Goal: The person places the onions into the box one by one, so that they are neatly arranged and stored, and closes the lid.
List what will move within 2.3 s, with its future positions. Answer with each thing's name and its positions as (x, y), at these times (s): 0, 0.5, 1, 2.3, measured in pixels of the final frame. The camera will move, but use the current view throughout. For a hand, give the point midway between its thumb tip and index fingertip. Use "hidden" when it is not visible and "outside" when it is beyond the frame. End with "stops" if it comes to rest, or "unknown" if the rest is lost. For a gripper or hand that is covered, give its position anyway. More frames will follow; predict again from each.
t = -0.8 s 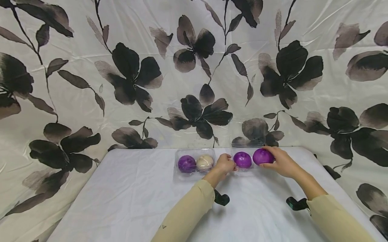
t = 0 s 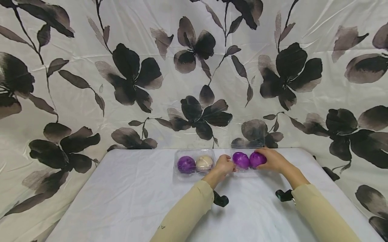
right hand: (249, 158) (248, 151) (257, 130) (268, 148)

